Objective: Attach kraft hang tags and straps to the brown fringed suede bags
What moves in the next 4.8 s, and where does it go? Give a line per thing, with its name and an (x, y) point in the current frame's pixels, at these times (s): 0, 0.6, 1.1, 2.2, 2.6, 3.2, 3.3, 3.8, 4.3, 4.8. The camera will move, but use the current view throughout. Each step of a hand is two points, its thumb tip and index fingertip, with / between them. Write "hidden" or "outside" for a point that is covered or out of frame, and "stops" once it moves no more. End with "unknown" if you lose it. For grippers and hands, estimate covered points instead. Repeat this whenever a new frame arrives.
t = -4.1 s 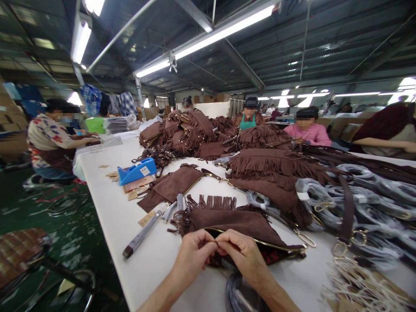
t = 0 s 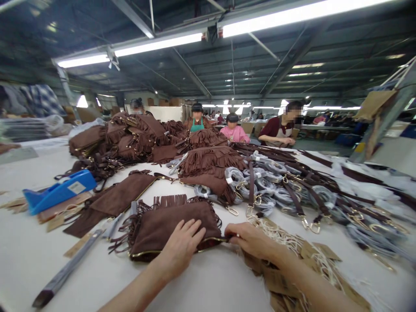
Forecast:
kraft hang tag: hidden hidden hidden hidden (307, 262) (314, 230) (290, 221) (259, 244) hidden hidden
left hand: (191, 246)/(206, 232) (219, 249)/(214, 242) (211, 240)/(212, 235) unknown
right hand: (235, 242)/(227, 242) (218, 231)/(225, 239) (216, 232)/(224, 243) (299, 225)/(297, 231) (314, 260)/(304, 258) (308, 216)/(315, 223) (283, 211)/(289, 216) (253, 235)/(259, 240) unknown

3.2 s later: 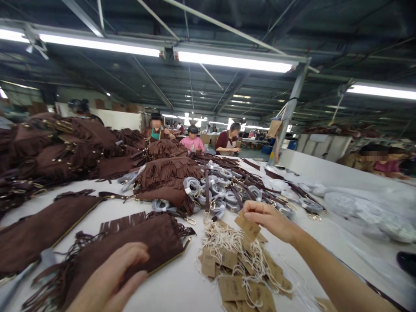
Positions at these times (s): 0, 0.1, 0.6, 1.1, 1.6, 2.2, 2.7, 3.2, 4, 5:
brown fringed suede bag: (124, 251) (124, 251) (124, 251) (124, 251) (129, 261) (126, 260) (127, 267) (124, 267) (119, 264) (112, 267)
kraft hang tag: (248, 225) (232, 222) (211, 251) hidden hidden outside outside outside outside outside
left hand: (143, 274)/(146, 266) (187, 272)/(192, 230) (157, 291)/(165, 311) outside outside outside outside outside outside outside
right hand: (243, 215)/(248, 219) (226, 215)/(231, 218) (205, 244)/(211, 246) unknown

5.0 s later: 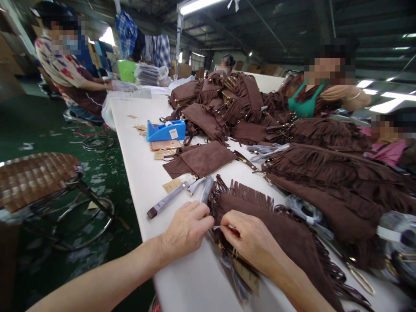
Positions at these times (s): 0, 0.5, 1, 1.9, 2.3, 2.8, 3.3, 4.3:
brown fringed suede bag: (273, 238) (276, 238) (274, 242) (277, 244) (277, 243) (276, 244) (276, 240) (296, 255)
kraft hang tag: (247, 276) (246, 276) (242, 275) (243, 275) (243, 276) (245, 276) (244, 274) (239, 250)
left hand: (209, 221)/(207, 227) (207, 216)/(208, 223) (207, 218)/(211, 223) (204, 226)/(206, 228) (202, 226)/(205, 230) (194, 229)/(197, 230) (198, 223)/(201, 229) (221, 232)/(222, 239)
right hand: (227, 225)/(226, 234) (226, 224)/(224, 231) (218, 225)/(217, 235) (216, 217)/(219, 233) (215, 218)/(219, 232) (221, 241)/(216, 230) (221, 239)/(217, 232) (228, 224)/(222, 222)

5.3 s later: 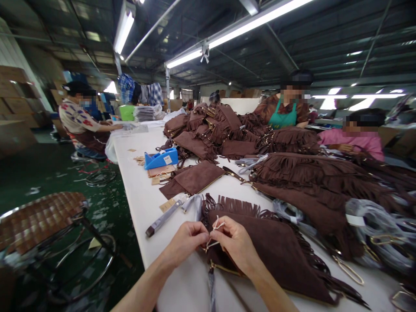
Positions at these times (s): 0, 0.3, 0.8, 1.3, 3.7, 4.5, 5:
brown fringed suede bag: (266, 247) (266, 247) (266, 247) (266, 247) (190, 178) stops
kraft hang tag: (224, 251) (225, 250) (218, 222) (210, 229) hidden hidden hidden
brown fringed suede bag: (307, 172) (307, 172) (307, 172) (307, 172) (307, 172) (292, 172) (268, 231)
left hand: (210, 239)/(208, 243) (208, 236)/(207, 239) (196, 229)/(195, 237) (193, 236)/(193, 237) (213, 196)/(218, 189) (221, 206)/(228, 195) (229, 218)/(244, 215)
right hand: (212, 233)/(215, 232) (213, 233)/(217, 234) (222, 242)/(215, 223) (211, 229)/(205, 229) (320, 247)/(319, 255) (288, 186)/(294, 197) (312, 256)/(299, 249)

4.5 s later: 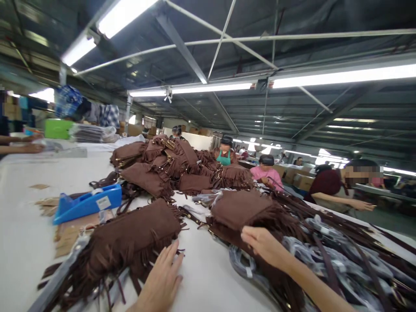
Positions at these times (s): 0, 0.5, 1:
brown fringed suede bag: (242, 212) (231, 308) (223, 277)
left hand: (173, 273)/(183, 252) (182, 299)/(201, 286) outside
right hand: (241, 234)/(247, 247) outside outside

